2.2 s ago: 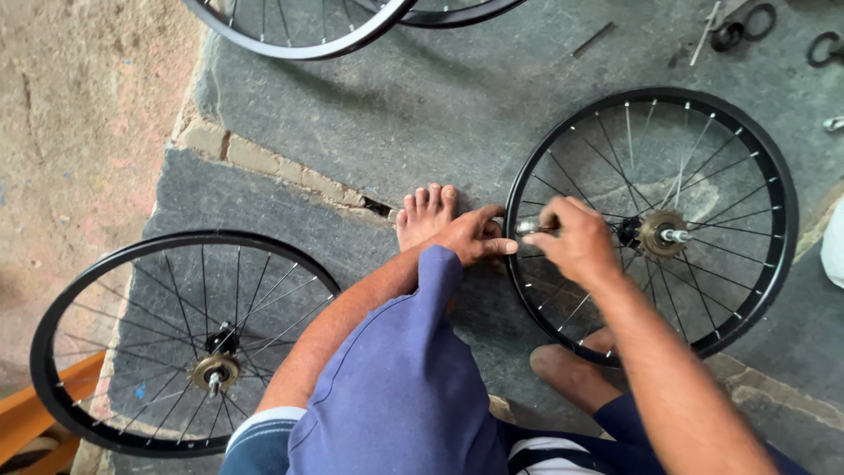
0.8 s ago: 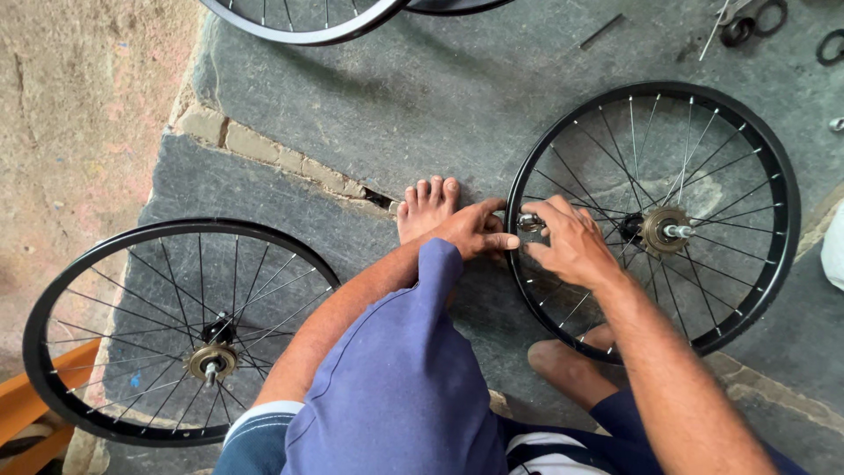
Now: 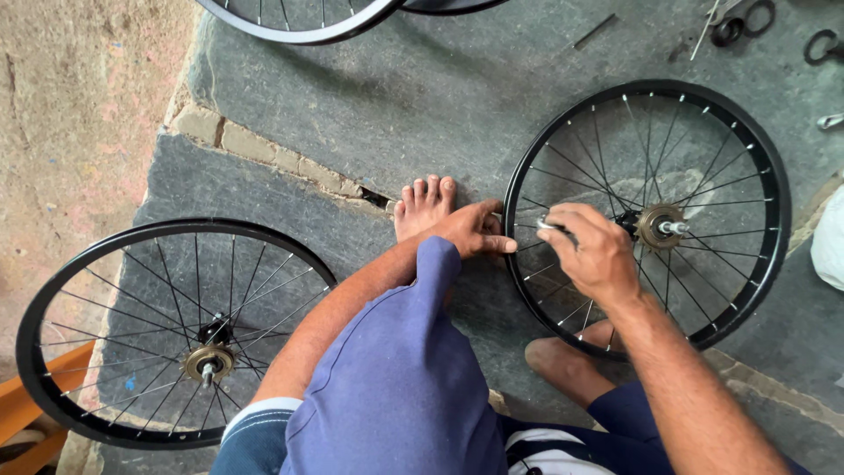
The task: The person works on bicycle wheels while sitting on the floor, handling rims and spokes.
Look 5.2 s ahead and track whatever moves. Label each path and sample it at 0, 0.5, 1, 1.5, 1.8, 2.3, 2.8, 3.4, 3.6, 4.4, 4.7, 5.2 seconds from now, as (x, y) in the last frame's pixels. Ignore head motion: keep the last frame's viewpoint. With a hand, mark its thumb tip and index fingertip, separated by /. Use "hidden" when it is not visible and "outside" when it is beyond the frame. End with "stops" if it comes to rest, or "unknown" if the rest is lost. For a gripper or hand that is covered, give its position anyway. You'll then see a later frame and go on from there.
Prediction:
round silver spoke wrench: (547, 226) (526, 229) (527, 231) (530, 229) (528, 227) (531, 227) (537, 255) (528, 218) stops
right hand: (540, 236)/(547, 223) (523, 235)/(533, 217) (521, 241)/(531, 218) (525, 238)/(533, 214) (528, 239)/(536, 216) (528, 242)/(529, 213) (535, 256)/(537, 245) (532, 225)/(532, 217) (526, 222)/(533, 201) (526, 228)/(534, 208) (530, 229)/(540, 209) (525, 230)/(533, 205)

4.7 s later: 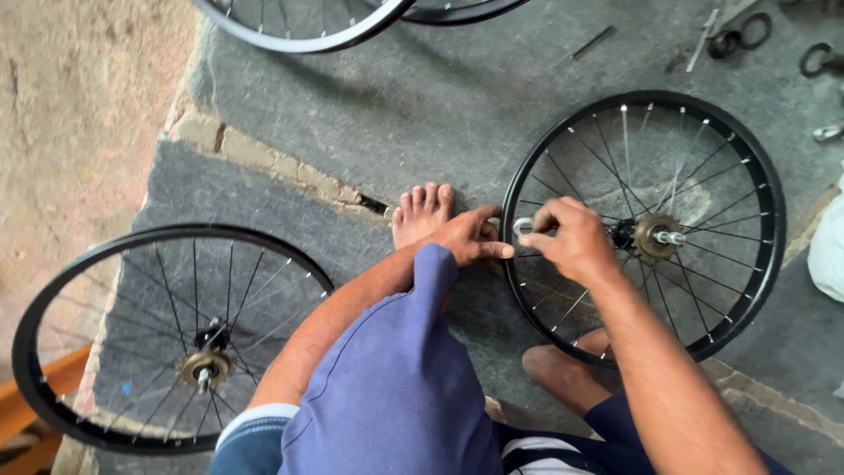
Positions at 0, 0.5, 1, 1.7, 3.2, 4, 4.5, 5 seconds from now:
round silver spoke wrench: (524, 228) (522, 230) (526, 230) (551, 230) (527, 243) (522, 240) (559, 206) (531, 206)
right hand: (524, 238)/(534, 217) (520, 239)/(526, 213) (520, 245)/(522, 215) (543, 246)/(549, 234) (524, 250)/(533, 228) (526, 245)/(528, 230) (554, 218)/(558, 206) (528, 216)/(541, 198)

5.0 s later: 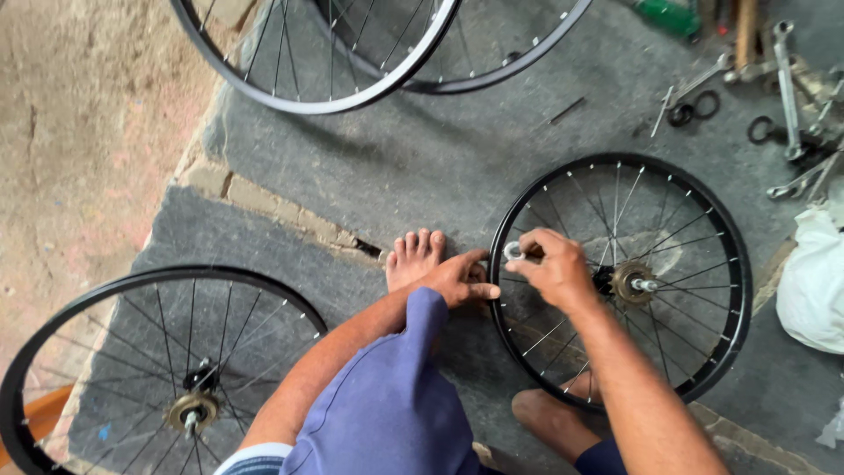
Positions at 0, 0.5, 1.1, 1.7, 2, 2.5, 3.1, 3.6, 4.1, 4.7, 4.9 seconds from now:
black bicycle wheel with sprocket: (621, 282) (621, 282) (638, 271) (606, 362) (591, 304) (585, 280) (619, 308) (583, 267) (585, 262) (589, 269) (589, 267)
round silver spoke wrench: (514, 251) (509, 249) (643, 284) outside (779, 411) (603, 330) (636, 330) (550, 291) (521, 274) (521, 256) (513, 251)
left hand: (501, 304)/(482, 251) (503, 296)/(483, 247) (562, 271)/(558, 232) (530, 398)/(535, 392) (486, 297)/(482, 289) (495, 289)/(468, 236) (539, 360)/(586, 264) (479, 295)/(473, 233) (465, 304)/(449, 265) (473, 290)/(449, 277) (473, 295)/(445, 276)
right hand: (512, 260)/(523, 243) (506, 256)/(516, 243) (639, 307)/(651, 293) (796, 459)/(819, 442) (765, 427)/(793, 416) (601, 345)/(619, 330) (633, 342)/(647, 333) (545, 305)/(561, 290) (517, 289)/(528, 277) (516, 267)/(527, 256) (509, 261)/(518, 250)

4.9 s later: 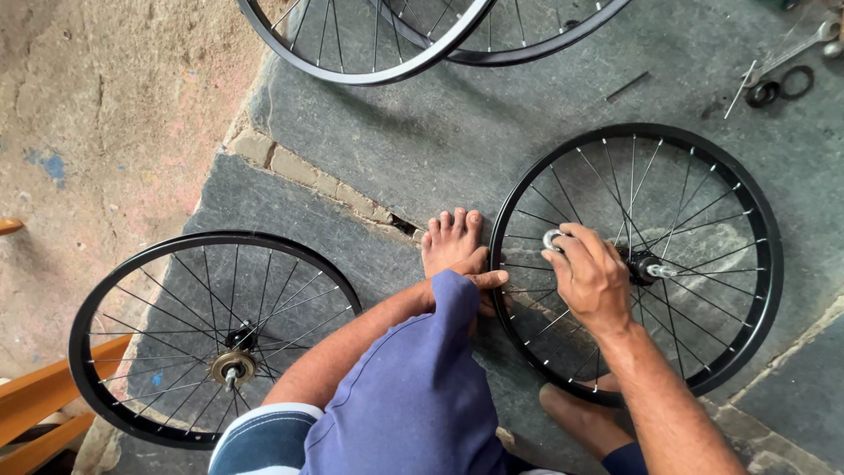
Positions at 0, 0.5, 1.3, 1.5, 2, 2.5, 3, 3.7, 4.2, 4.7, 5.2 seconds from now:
round silver spoke wrench: (554, 240) (512, 238) (515, 259) (512, 258) (511, 263) (507, 258) (507, 260) (535, 273) (510, 277) stops
left hand: (508, 282)/(480, 261) (504, 281)/(484, 257) (503, 282)/(477, 237) (507, 273)/(501, 282) (500, 277)/(503, 279) (504, 275)/(502, 284) (499, 284)/(482, 268) (496, 295)/(480, 259) (495, 295)/(483, 253) stops
right hand: (549, 251)/(559, 240) (513, 230)/(514, 226) (521, 262)/(524, 245) (512, 269)/(513, 236) (510, 271)/(509, 251) (511, 268)/(515, 253) (504, 267)/(513, 245) (528, 285)/(535, 272) (511, 285)/(525, 269) (510, 291)/(515, 267) (507, 297)/(514, 264)

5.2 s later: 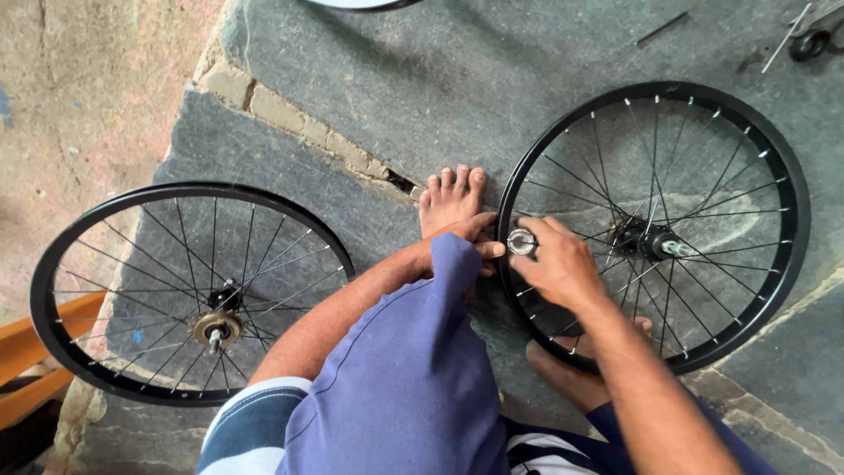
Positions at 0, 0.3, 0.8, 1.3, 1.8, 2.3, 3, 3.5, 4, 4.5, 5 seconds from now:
round silver spoke wrench: (522, 243) (520, 243) (520, 241) (520, 245) (532, 226) (515, 225) (515, 225) (522, 220) (521, 222) (532, 244) (517, 224)
left hand: (506, 253)/(496, 206) (506, 256)/(495, 211) (505, 254)/(494, 207) (501, 246)/(493, 207) (502, 256)/(490, 214) (506, 256)/(495, 206) (503, 251)/(492, 203) (507, 249)/(499, 206) (503, 248)/(494, 205) (512, 231)/(504, 184) (510, 256)/(493, 206)
right hand: (515, 259)/(525, 224) (521, 248)/(524, 226) (518, 252)/(519, 229) (517, 250)/(519, 235) (530, 236)/(533, 224) (515, 238)/(522, 210) (518, 230)/(526, 212) (515, 237)/(520, 213) (517, 250)/(521, 211) (528, 260)/(536, 239) (521, 223)/(522, 215)

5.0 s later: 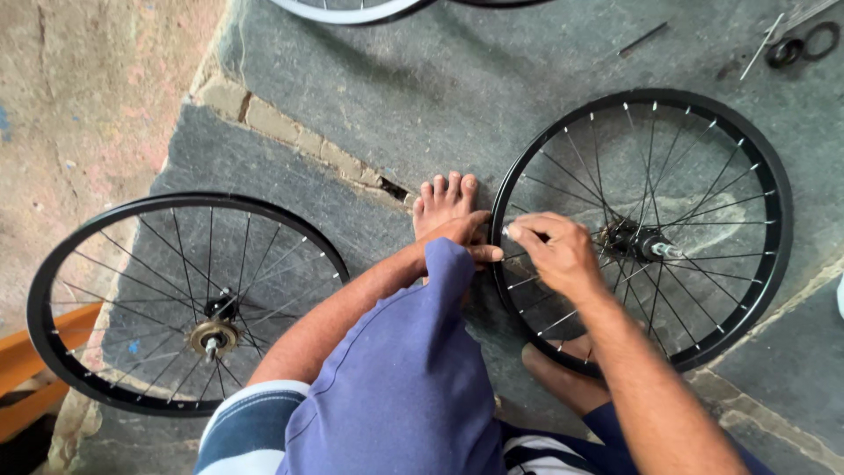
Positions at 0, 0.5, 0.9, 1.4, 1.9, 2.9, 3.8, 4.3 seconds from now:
round silver spoke wrench: (509, 231) (511, 236) (507, 231) (513, 234) (511, 240) hidden (467, 332) (557, 236)
left hand: (503, 263)/(486, 214) (502, 263)/(488, 214) (501, 264)/(486, 220) (501, 264)/(487, 214) (500, 261)/(486, 214) (501, 238)/(497, 205) (521, 239)/(504, 205) (502, 249)/(489, 213)
right hand: (513, 230)/(514, 222) (507, 240)/(519, 227) (517, 233)/(514, 225) (512, 237)/(515, 224) (512, 255)/(509, 226) (455, 329)/(474, 272) (469, 342)/(464, 314) (550, 248)/(557, 232)

